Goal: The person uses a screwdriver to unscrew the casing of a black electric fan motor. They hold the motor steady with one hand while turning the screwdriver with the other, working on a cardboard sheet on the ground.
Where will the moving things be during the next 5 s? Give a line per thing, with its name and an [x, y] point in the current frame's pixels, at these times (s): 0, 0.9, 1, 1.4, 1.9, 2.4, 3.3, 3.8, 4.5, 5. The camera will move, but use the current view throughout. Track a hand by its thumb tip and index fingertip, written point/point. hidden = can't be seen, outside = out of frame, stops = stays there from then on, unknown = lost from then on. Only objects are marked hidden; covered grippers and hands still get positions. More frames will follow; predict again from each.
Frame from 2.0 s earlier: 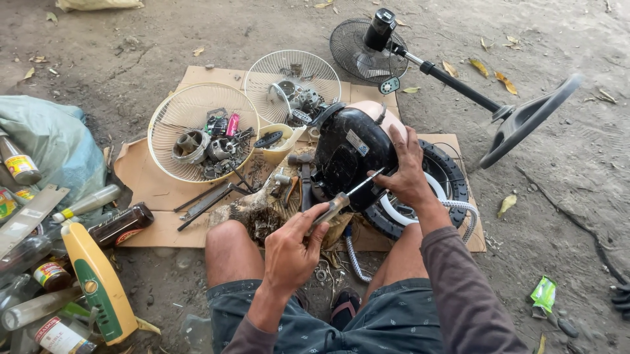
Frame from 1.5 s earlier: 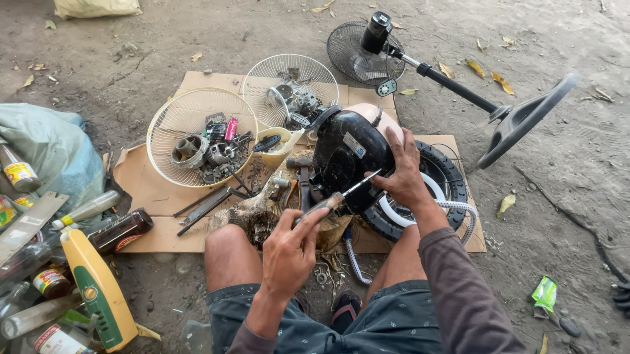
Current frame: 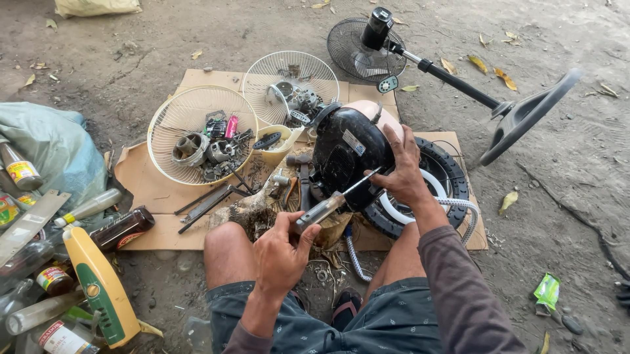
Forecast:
left hand: [317, 226]/[301, 217] [310, 225]/[300, 205] [308, 224]/[309, 204] [308, 224]/[300, 207] [310, 219]/[305, 195] [308, 219]/[304, 200] [309, 217]/[296, 215] [310, 215]/[301, 210] [299, 220]/[301, 210] [304, 217]/[302, 203]

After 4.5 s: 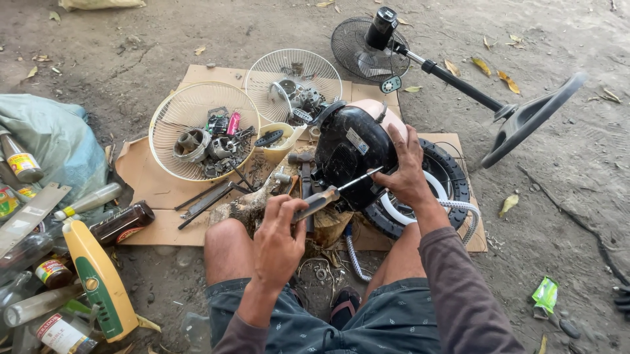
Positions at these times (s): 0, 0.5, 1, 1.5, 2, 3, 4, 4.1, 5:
left hand: [302, 217]/[304, 207] [307, 214]/[305, 200] [314, 212]/[308, 199] [314, 219]/[305, 197] [306, 206]/[312, 204] [317, 211]/[301, 194] [300, 207]/[293, 207] [300, 211]/[291, 208] [306, 209]/[306, 212]

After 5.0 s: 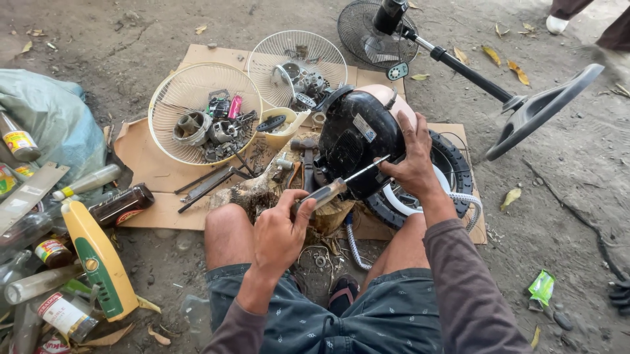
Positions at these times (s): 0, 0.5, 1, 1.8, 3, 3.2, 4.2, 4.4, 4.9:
screwdriver: [339, 185] [342, 185] [341, 181] [332, 185] [309, 154] [318, 112] [333, 87] [335, 92] [324, 108]
black and pink motor casing: [361, 139] [363, 138] [362, 137] [364, 138] [361, 137] [357, 136] [365, 134] [366, 133] [374, 133]
left hand: [312, 196]/[310, 200] [330, 188]/[322, 189] [345, 189]/[333, 170] [332, 187]/[320, 183] [322, 168]/[310, 167] [324, 139]/[313, 134] [335, 108]/[332, 104] [336, 108]/[333, 104] [341, 130]/[324, 123]
right hand: [372, 164]/[400, 111] [368, 161]/[383, 123] [373, 159]/[384, 128] [372, 159]/[384, 130] [387, 143]/[382, 147] [391, 144]/[386, 148] [412, 83]/[404, 85] [419, 85]/[408, 88] [410, 83]/[413, 98]

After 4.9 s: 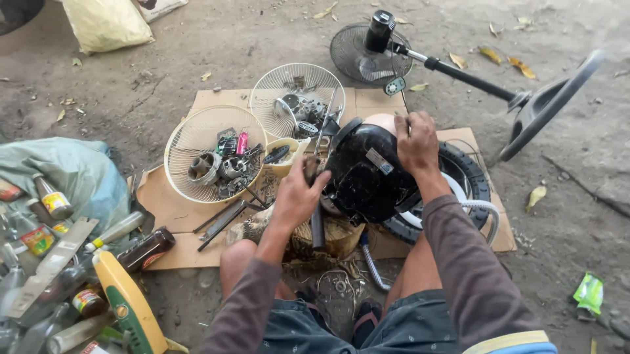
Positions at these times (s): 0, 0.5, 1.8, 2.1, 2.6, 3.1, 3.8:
screwdriver: [316, 154] [324, 183] [312, 177] [296, 177] stops
left hand: [334, 174]/[318, 167] [318, 206]/[318, 180] [307, 200]/[310, 173] [292, 188]/[291, 164] [295, 183]/[289, 170] [281, 195]/[283, 179] [278, 203]/[278, 188]
right hand: [397, 118]/[403, 130] [391, 121]/[401, 133] [382, 125]/[389, 124] [377, 122]/[383, 123] [376, 120]/[382, 123] [376, 122]/[381, 124] [377, 120]/[381, 115]

